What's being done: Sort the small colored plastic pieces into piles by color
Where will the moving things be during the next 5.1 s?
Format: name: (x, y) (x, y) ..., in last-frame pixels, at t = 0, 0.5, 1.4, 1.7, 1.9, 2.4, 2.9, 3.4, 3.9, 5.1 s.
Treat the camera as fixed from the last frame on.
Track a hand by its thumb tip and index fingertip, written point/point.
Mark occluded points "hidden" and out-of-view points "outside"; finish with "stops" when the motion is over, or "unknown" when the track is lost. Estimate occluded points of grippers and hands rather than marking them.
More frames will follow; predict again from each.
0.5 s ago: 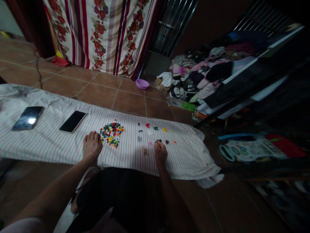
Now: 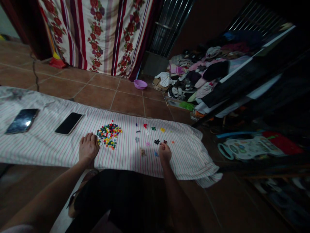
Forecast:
right hand: (162, 147)/(161, 144) (160, 146)/(159, 143) (162, 146)/(160, 143) (162, 146)/(161, 140) (162, 146)/(161, 141) (163, 147)/(161, 141) (161, 147)/(159, 140) (159, 139)/(159, 137) (108, 145)/(105, 143) (107, 136)/(105, 135)

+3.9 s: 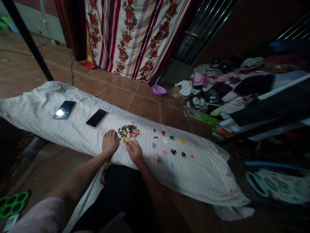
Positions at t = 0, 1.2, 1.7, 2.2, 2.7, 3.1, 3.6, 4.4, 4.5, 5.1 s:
small brown plastic piece: hidden hidden hidden (127, 133) (178, 155) (183, 157) (183, 156) (183, 155) hidden hidden
right hand: (128, 145)/(125, 142) (126, 136)/(125, 134) (125, 135)/(124, 136) (129, 135)/(128, 134) (179, 155)/(178, 156) (183, 158)/(183, 158) (183, 158)/(184, 158) (183, 159)/(181, 156) (183, 159)/(182, 155) (147, 139)/(145, 137)

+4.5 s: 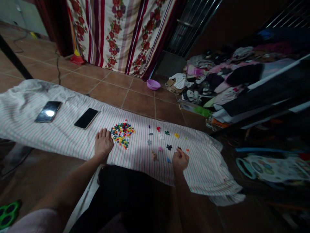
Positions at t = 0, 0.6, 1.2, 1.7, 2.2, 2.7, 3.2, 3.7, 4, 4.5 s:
small dark gray plastic piece: hidden hidden hidden hidden (119, 132) (120, 130) (122, 134) (127, 135) (131, 136) (131, 136)
right hand: (179, 154)/(177, 150) (141, 136)/(139, 134) (116, 136)/(115, 136) (116, 137)/(114, 136) (119, 135)/(117, 133) (121, 133)/(118, 131) (122, 133)/(120, 132) unknown

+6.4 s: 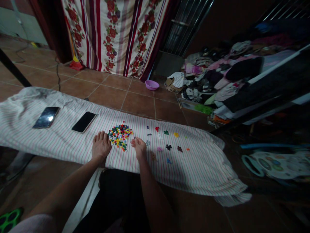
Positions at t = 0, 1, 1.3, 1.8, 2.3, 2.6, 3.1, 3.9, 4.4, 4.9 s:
small dark gray plastic piece: (134, 138) (149, 133) (152, 135) (151, 136) (151, 136) hidden hidden hidden hidden hidden
right hand: (135, 138)/(134, 137) (149, 134)/(147, 132) (155, 138)/(152, 136) (154, 138)/(151, 136) (155, 139)/(150, 136) (147, 134)/(143, 132) (120, 138)/(117, 137) (114, 136)/(112, 135) (115, 135)/(113, 134) (122, 136)/(120, 134)

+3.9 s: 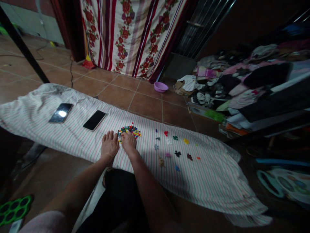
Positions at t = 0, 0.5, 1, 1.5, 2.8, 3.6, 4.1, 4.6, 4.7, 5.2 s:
small dark gray plastic piece: hidden hidden (129, 135) (145, 139) (160, 139) (159, 138) hidden hidden hidden hidden
right hand: (122, 137)/(121, 136) (124, 136)/(122, 135) (130, 137)/(129, 135) (146, 143)/(144, 140) (162, 142)/(159, 140) (161, 140)/(158, 138) (134, 136)/(131, 135) (123, 136)/(121, 135) stops

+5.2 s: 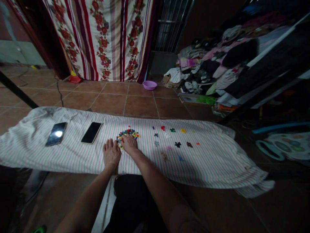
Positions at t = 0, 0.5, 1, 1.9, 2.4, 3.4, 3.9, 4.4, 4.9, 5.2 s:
small dark gray plastic piece: hidden (126, 137) (143, 136) (159, 135) (158, 135) hidden hidden hidden hidden hidden
right hand: (122, 141)/(121, 141) (126, 140)/(126, 139) (144, 136)/(143, 136) (161, 136)/(159, 135) (160, 136)/(158, 135) (144, 134)/(140, 132) (122, 141)/(120, 141) (118, 142)/(118, 141) (120, 141)/(118, 141) (123, 140)/(120, 139)

